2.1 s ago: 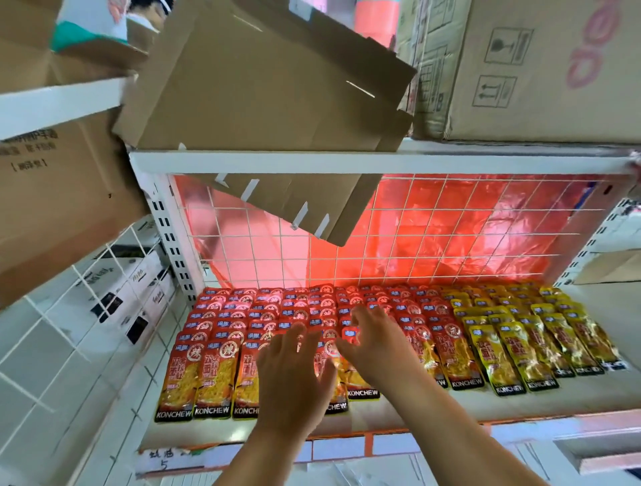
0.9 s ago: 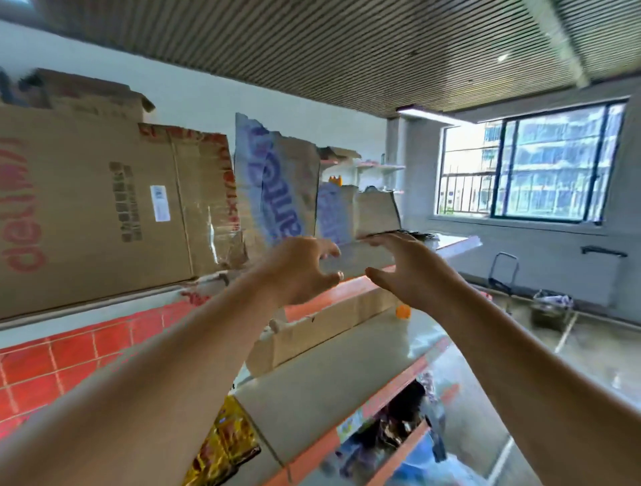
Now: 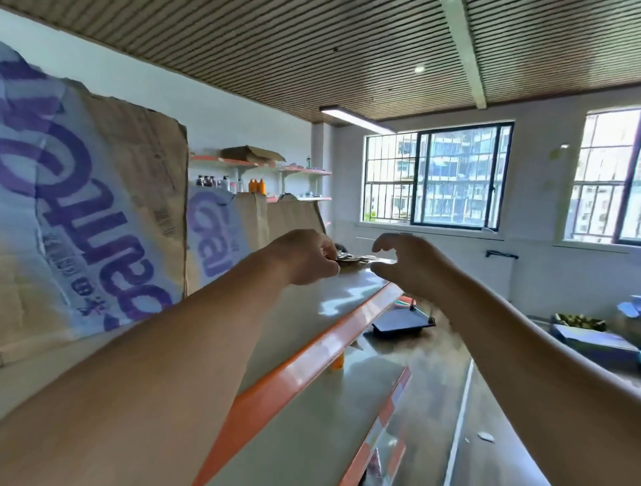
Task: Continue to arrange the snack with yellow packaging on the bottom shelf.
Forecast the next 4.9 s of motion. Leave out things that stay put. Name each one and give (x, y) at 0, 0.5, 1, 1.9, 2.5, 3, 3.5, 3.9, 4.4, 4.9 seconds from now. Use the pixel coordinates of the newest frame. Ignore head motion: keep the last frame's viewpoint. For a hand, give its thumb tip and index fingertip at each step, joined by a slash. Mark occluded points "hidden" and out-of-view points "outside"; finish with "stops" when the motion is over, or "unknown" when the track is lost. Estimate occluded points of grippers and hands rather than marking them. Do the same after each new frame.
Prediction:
red Konchew snack packet: hidden hidden hidden (331, 258) (341, 271) (327, 279) (330, 282) (328, 282) (310, 278) (104, 346)
red Konchew snack packet: hidden hidden hidden (338, 254) (357, 258) (345, 271) (349, 270) (348, 273) (324, 271) (189, 305)
left hand: (333, 267)/(336, 261) (343, 251)/(341, 248) (332, 262)/(329, 256) (332, 259)/(329, 257) (339, 282)/(336, 278) (340, 283)/(324, 275) (348, 282)/(327, 268) (345, 282)/(332, 278) (316, 290)/(312, 281) (133, 393)/(110, 360)
right hand: (371, 267)/(371, 253) (364, 248)/(366, 244) (341, 250)/(333, 244) (339, 255)/(330, 254) (348, 256)/(338, 260) (340, 266)/(332, 266) (348, 277)/(347, 270) (352, 280)/(351, 275) (335, 283)/(327, 273) (208, 339)/(203, 326)

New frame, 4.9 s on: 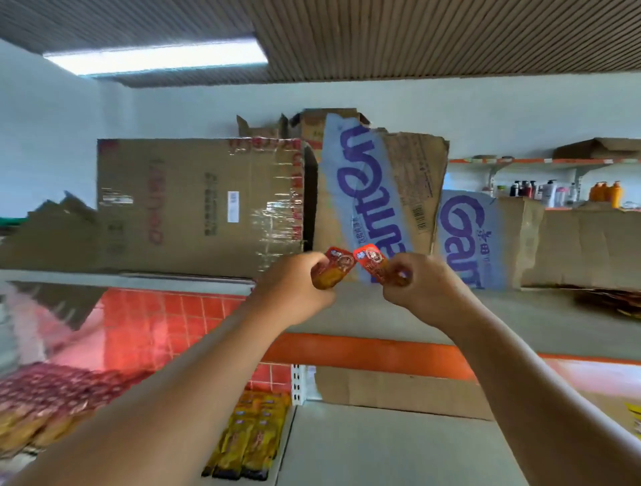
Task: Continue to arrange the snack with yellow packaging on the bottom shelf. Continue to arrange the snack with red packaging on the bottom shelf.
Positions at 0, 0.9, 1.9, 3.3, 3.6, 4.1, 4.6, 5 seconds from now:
red Konchew snack packet: (333, 269) (76, 356) (26, 433) (39, 436) (41, 435) (44, 437) (40, 435) (29, 425)
red Konchew snack packet: (379, 266) (119, 334) (64, 418) (91, 421) (92, 422) (93, 426) (87, 423) (63, 427)
left hand: (336, 296)/(335, 278) (98, 364)/(84, 349) (32, 442)/(32, 430) (39, 451)/(40, 436) (39, 452)/(40, 435) (44, 460)/(42, 434) (42, 449)/(41, 432) (44, 417)/(54, 404)
right hand: (385, 292)/(383, 282) (118, 356)/(123, 345) (52, 444)/(73, 428) (50, 437)/(77, 436) (52, 451)/(76, 432) (58, 451)/(76, 431) (54, 446)/(70, 433) (74, 406)/(82, 401)

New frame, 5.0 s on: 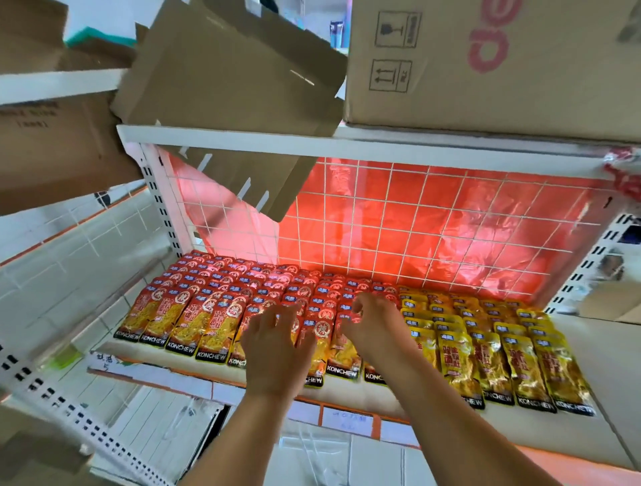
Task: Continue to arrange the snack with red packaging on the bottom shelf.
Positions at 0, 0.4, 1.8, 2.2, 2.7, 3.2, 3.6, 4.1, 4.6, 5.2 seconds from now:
left hand: (308, 329)/(299, 311) (570, 223)/(539, 184) outside outside outside outside outside outside outside outside
right hand: (345, 320)/(352, 314) (613, 197)/(615, 181) unknown

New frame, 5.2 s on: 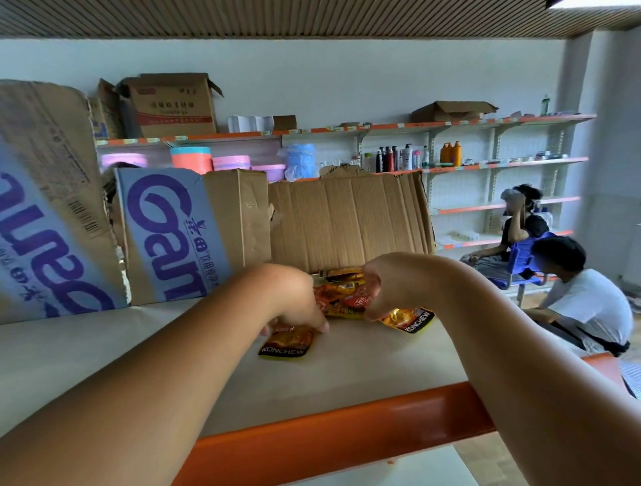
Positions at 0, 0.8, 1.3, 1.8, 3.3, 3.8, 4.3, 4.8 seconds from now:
red Konchew snack packet: (293, 331) outside hidden hidden outside outside outside outside
red Konchew snack packet: (393, 309) (72, 325) hidden hidden outside outside outside outside
left hand: (327, 328)/(295, 309) (43, 344)/(26, 288) unknown
right hand: (364, 317)/(369, 294) (121, 336)/(127, 315) outside unknown

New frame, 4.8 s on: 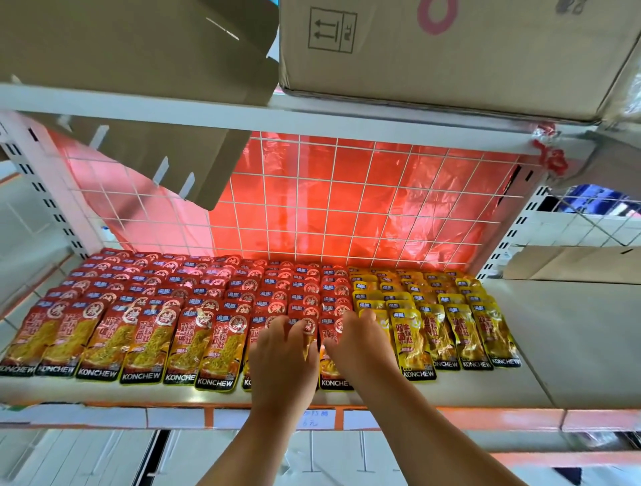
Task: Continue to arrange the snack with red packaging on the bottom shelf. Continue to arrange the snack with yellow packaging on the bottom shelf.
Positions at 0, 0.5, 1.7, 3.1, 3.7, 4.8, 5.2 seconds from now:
left hand: (306, 346)/(301, 332) (357, 292)/(349, 270) unknown
right hand: (327, 333)/(344, 319) (372, 278)/(378, 259) unknown

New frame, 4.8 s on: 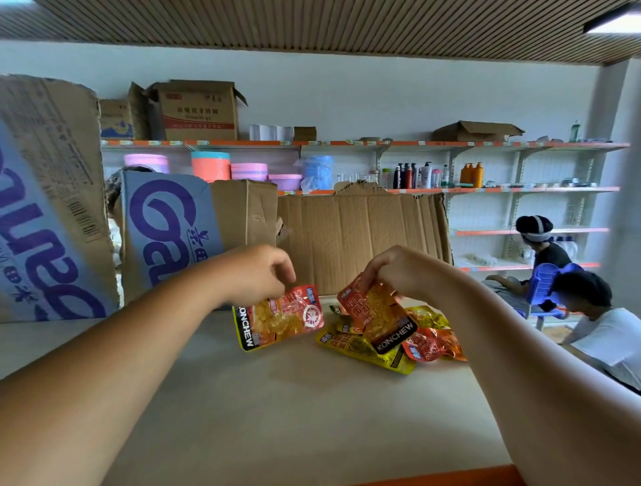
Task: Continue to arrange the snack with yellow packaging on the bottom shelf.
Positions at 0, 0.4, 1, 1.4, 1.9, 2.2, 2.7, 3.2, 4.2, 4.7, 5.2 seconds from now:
red Konchew snack packet: (279, 317) (271, 336) (282, 313) (254, 274) outside hidden hidden outside outside outside outside
red Konchew snack packet: (378, 314) (372, 323) (359, 291) (333, 260) outside hidden hidden outside outside outside outside
left hand: (281, 293)/(293, 285) (294, 351)/(288, 319) (295, 329)/(295, 301) (254, 302)/(265, 266) outside unknown
right hand: (380, 277)/(358, 296) (352, 335)/(367, 308) (349, 306)/(348, 285) (333, 280)/(329, 255) outside unknown

